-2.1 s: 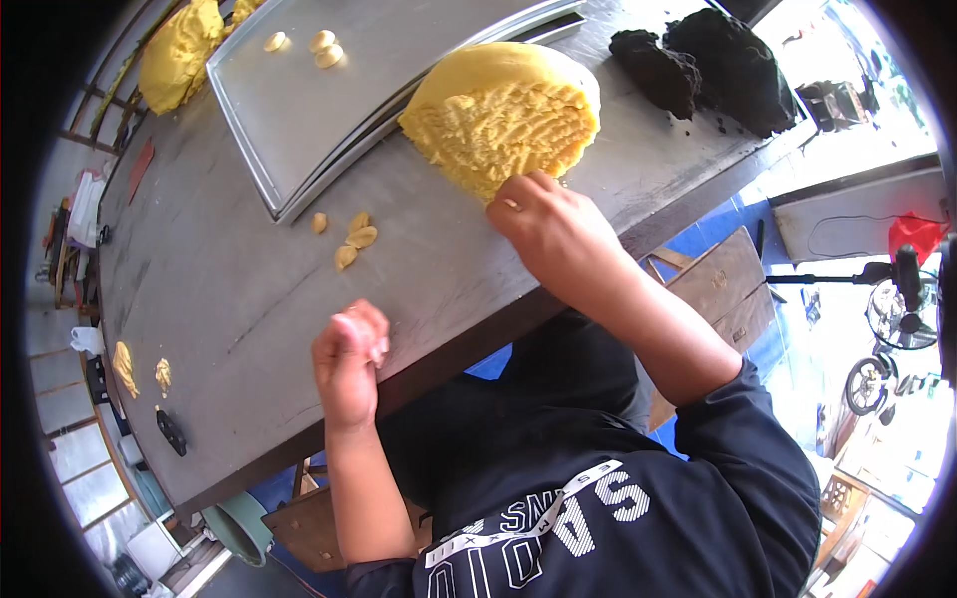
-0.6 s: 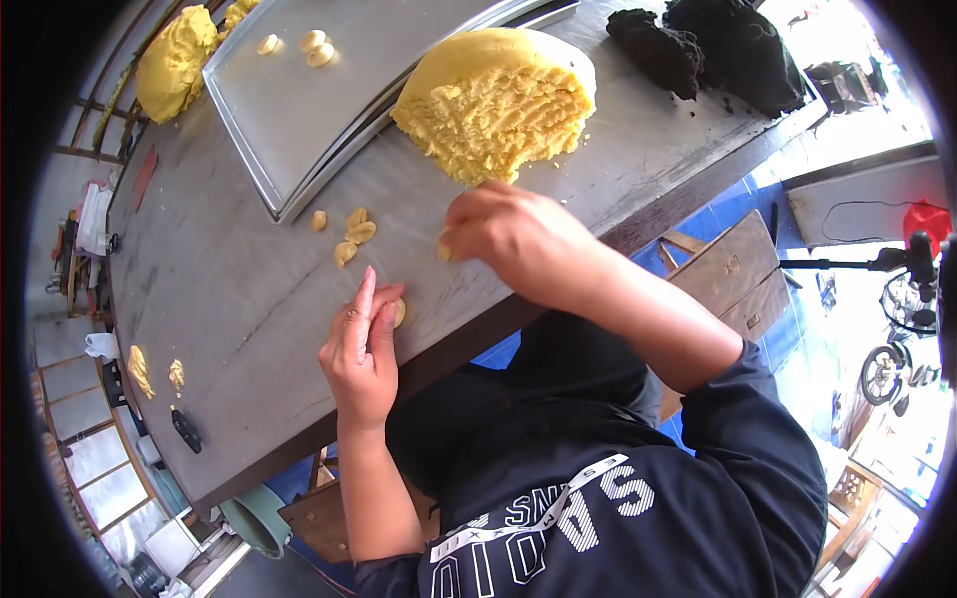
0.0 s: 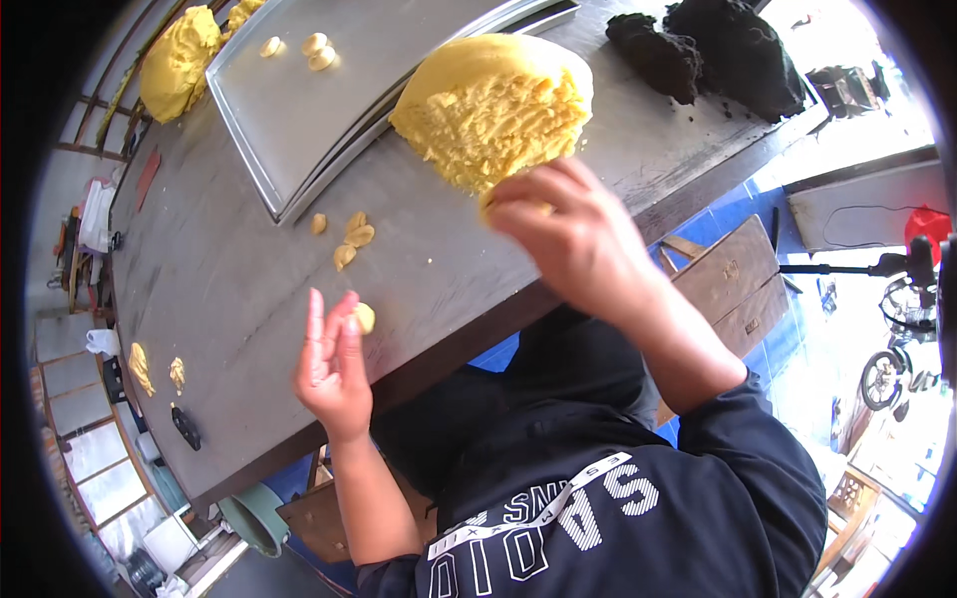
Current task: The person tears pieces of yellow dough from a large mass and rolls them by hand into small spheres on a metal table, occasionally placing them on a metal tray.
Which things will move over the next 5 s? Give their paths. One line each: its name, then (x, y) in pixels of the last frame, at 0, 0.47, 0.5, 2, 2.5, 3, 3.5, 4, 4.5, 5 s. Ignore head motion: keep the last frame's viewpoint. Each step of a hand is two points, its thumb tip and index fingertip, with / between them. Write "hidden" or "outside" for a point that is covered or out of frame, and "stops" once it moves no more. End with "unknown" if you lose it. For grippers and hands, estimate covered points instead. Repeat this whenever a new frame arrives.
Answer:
round yellow dough ball: (363, 317) (273, 349) (275, 349) (394, 329) (386, 335) (386, 335) (389, 329) (331, 227) (287, 127) (275, 151)
small yellow dough piece: (344, 256) (344, 256) (344, 256) (344, 256) (344, 256) (344, 256) (344, 256) (344, 256) (344, 256) (338, 311)
crumbly yellow dough lump: (493, 209) (354, 298) (372, 263) (464, 220) (455, 245) (478, 221) (461, 218) (467, 224) (472, 231) (501, 236)
left hand: (343, 324)/(313, 290) (247, 364)/(225, 338) (250, 365)/(228, 338) (391, 332)/(370, 294) (386, 348)/(372, 318) (393, 331)/(355, 300) (387, 337)/(381, 327) (382, 283)/(374, 280) (292, 256)/(272, 233) (335, 301)/(331, 285)
right hand: (516, 231)/(500, 221) (400, 323)/(396, 312) (411, 300)/(408, 289) (485, 232)/(478, 229) (467, 255)/(457, 240) (498, 248)/(481, 241) (488, 222)/(470, 213) (482, 227)/(466, 223) (501, 242)/(485, 226) (508, 253)/(498, 223)

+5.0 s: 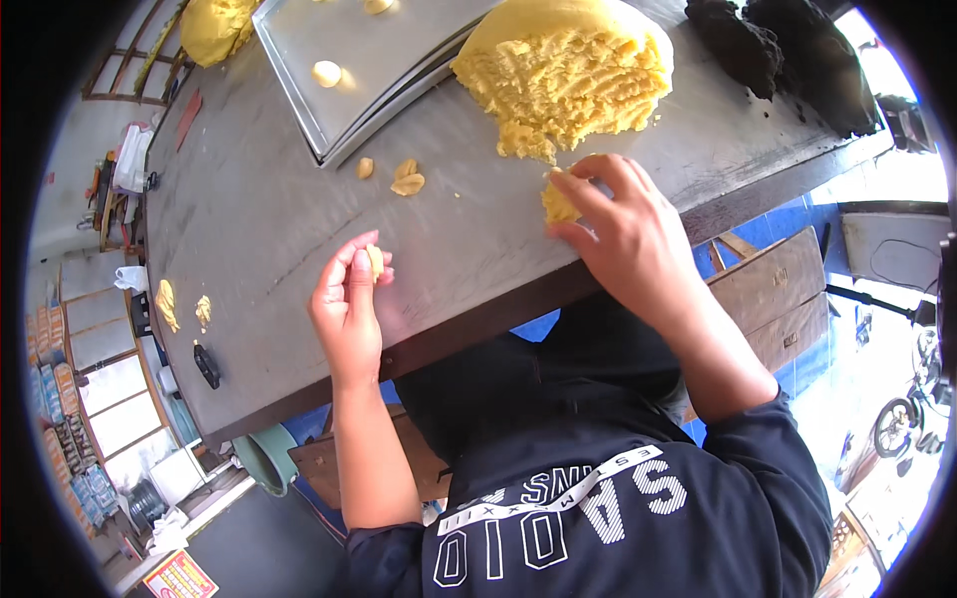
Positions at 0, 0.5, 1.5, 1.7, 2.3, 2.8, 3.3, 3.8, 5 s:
small yellow dough piece: (374, 262) (408, 269) (418, 274) (420, 275) (412, 270) (445, 226) (432, 276) (446, 310) (427, 271)
crumbly yellow dough lump: (559, 202) (541, 163) (552, 181) (549, 185) (541, 194) (534, 203) (444, 275) hidden hidden
left hand: (372, 251)/(371, 234) (421, 276)/(410, 254) (505, 192)/(486, 200) (375, 183)/(389, 183) (370, 262)/(378, 250) (407, 232)/(404, 200) (456, 270)/(441, 252) (522, 330)/(458, 292) (466, 281)/(446, 257)
right hand: (565, 220)/(558, 188) (552, 200)/(554, 186) (559, 200)/(566, 190) (549, 208)/(550, 192) (530, 196)/(538, 196) (556, 234)/(533, 210) (475, 290)/(450, 267) (451, 298)/(418, 259) (523, 215)/(507, 194)

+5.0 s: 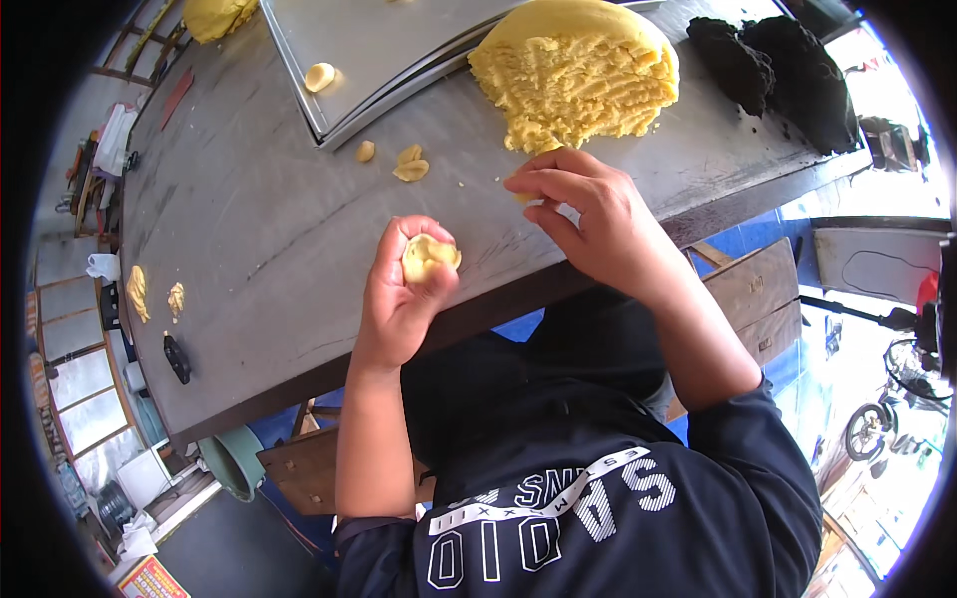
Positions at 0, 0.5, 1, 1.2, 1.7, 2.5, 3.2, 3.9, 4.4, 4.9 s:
small yellow dough piece: (429, 259) (445, 290) (432, 283) (418, 273) (416, 275) (431, 276) (430, 278) (428, 279) outside outside
crumbly yellow dough lump: hidden hidden hidden hidden (527, 157) (500, 203) (535, 178) (568, 155) (554, 186) hidden
left hand: (469, 269)/(448, 245) (513, 322)/(462, 283) (487, 277)/(453, 277) (469, 268)/(443, 273) (426, 274)/(423, 261) (433, 279)/(426, 225) (423, 281)/(416, 276) (423, 277)/(412, 279) (417, 244)/(409, 243) (360, 154)/(350, 138)
right hand: (529, 207)/(515, 185) (489, 297)/(479, 275) (522, 195)/(508, 158) (566, 180)/(548, 166) (540, 178)/(535, 175) (532, 210)/(523, 205) (562, 159)/(551, 150) (598, 175)/(584, 164) (595, 193)/(576, 186) (537, 201)/(531, 187)

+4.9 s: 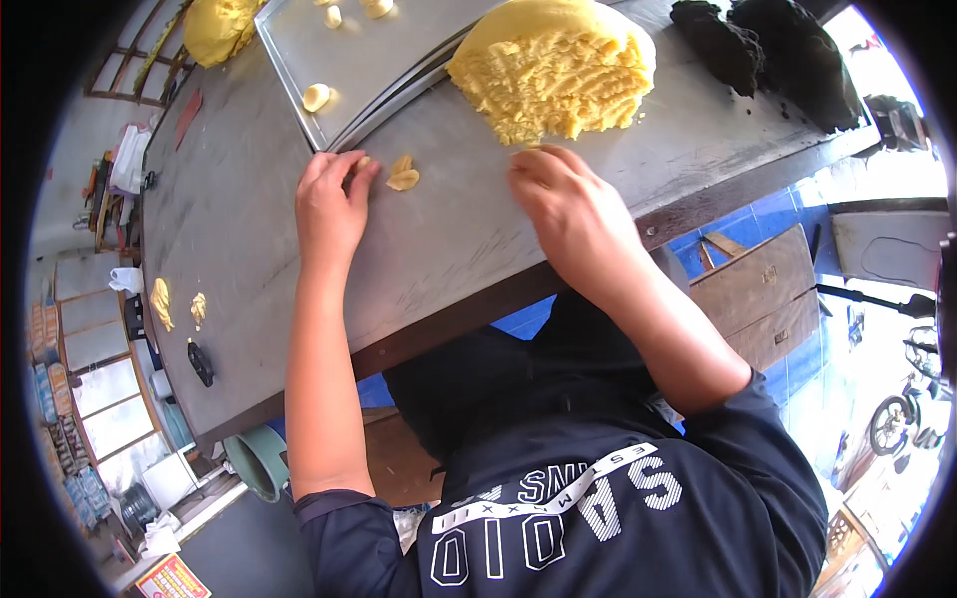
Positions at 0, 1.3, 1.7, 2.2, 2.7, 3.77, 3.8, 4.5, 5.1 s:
small yellow dough piece: (363, 163) (386, 261) (423, 259) (431, 269) (439, 280) (434, 254) (433, 248) (418, 257) (410, 268)
crumbly yellow dough lump: hidden (577, 199) hidden hidden hidden (513, 214) (502, 222) (423, 259) hidden
left hand: (366, 164)/(356, 150) (397, 268)/(397, 255) (426, 267)/(417, 250) (478, 178)/(447, 185) (464, 160)/(463, 182) (418, 249)/(409, 235) (412, 242)/(403, 227) (465, 263)/(436, 241) (398, 289)/(424, 240)
right hand: (530, 201)/(524, 188) (581, 222)/(582, 205) (557, 201)/(553, 180) (537, 185)/(548, 166) (542, 178)/(540, 162) (524, 231)/(514, 204) (517, 241)/(505, 216) (453, 312)/(449, 297) (497, 189)/(495, 186)

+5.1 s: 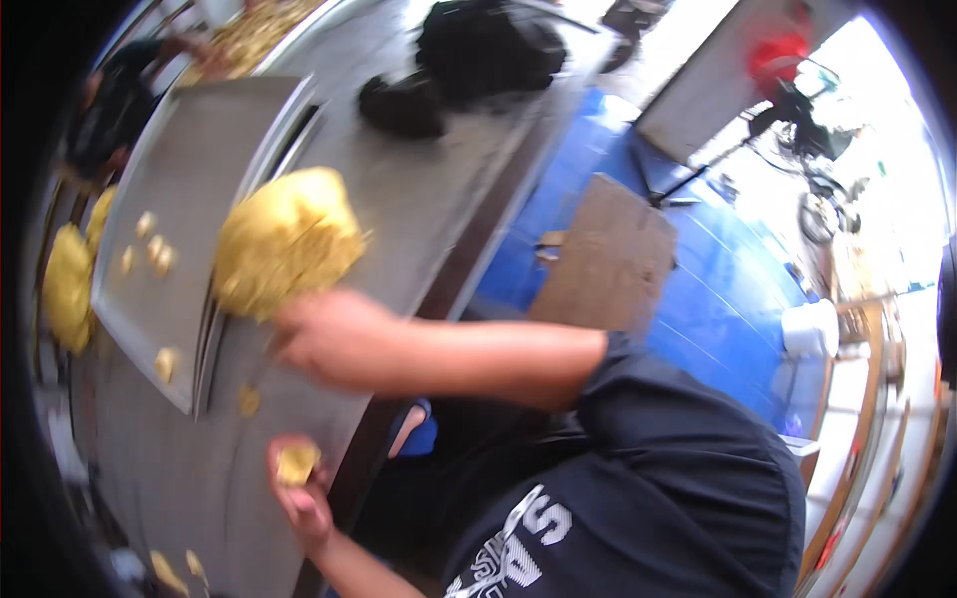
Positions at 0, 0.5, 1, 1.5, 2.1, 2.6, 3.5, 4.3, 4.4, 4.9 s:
small yellow dough piece: (296, 462) (307, 456) (324, 450) (346, 459) (297, 468) (312, 438) (316, 452) (320, 454) (327, 452) (164, 349)
crumbly yellow dough lump: hidden hidden hidden hidden hidden (343, 302) (329, 330) (344, 337) (336, 338) (347, 329)
left hand: (294, 484)/(297, 433) (295, 444)/(318, 442) (369, 440)/(327, 432) (398, 446)/(351, 448) (299, 447)/(321, 461) (318, 439)/(296, 418) (319, 448)/(289, 424) (301, 431)/(296, 435) (302, 417)/(294, 421) (230, 436)/(211, 418)
right hand: (315, 368)/(314, 365) (340, 352)/(336, 342) (329, 385)/(314, 385) (334, 447)/(304, 426) (380, 220)/(364, 209) (363, 307)/(349, 303) (348, 316)/(337, 318) (362, 347)/(333, 337) (357, 351)/(329, 339) (360, 350)/(344, 347)

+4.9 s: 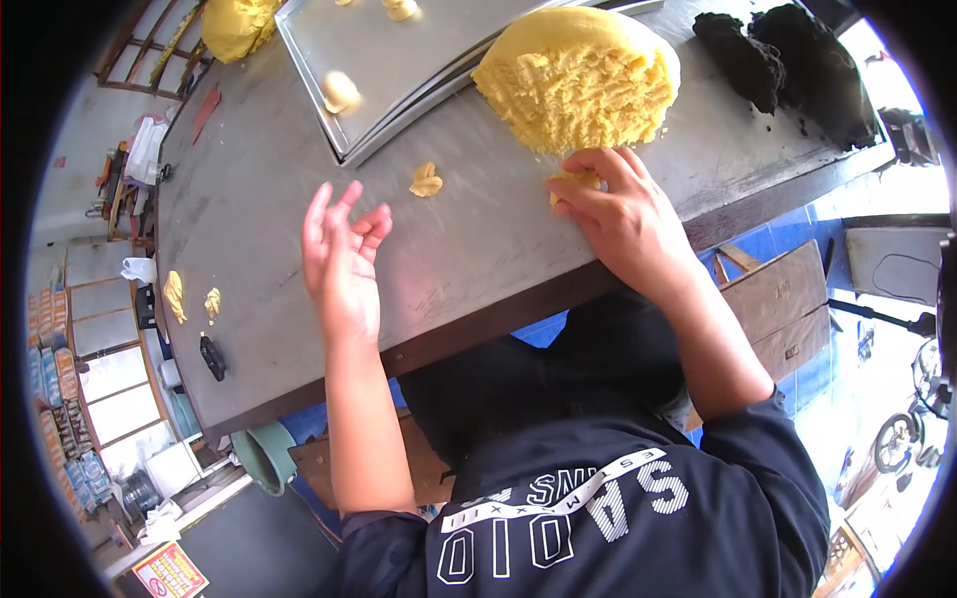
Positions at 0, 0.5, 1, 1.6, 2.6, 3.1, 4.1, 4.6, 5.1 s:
small yellow dough piece: (339, 87) outside outside hidden hidden hidden hidden hidden hidden
small yellow dough piece: (426, 187) (414, 234) (355, 240) (436, 278) (435, 276) (448, 248) (466, 310) (447, 269) (457, 275)
small yellow dough piece: (425, 172) (433, 230) (445, 207) stops
crumbly yellow dough lump: (573, 187) (591, 178) (607, 168) (586, 194) (603, 189) (517, 252) hidden hidden hidden
left hand: (359, 211)/(344, 184) (413, 234)/(408, 222) (354, 243)/(354, 225) (445, 252)/(415, 256) (419, 269)/(404, 261) (423, 250)/(407, 222) (537, 322)/(483, 289) (429, 249)/(461, 263) (515, 291)/(472, 268)
right hand: (572, 215)/(556, 201) (603, 205)/(589, 194) (616, 184)/(606, 170) (577, 208)/(587, 187) (601, 205)/(604, 181) (532, 268)/(515, 245) (485, 285)/(457, 240) (534, 227)/(534, 220) (618, 175)/(609, 174)

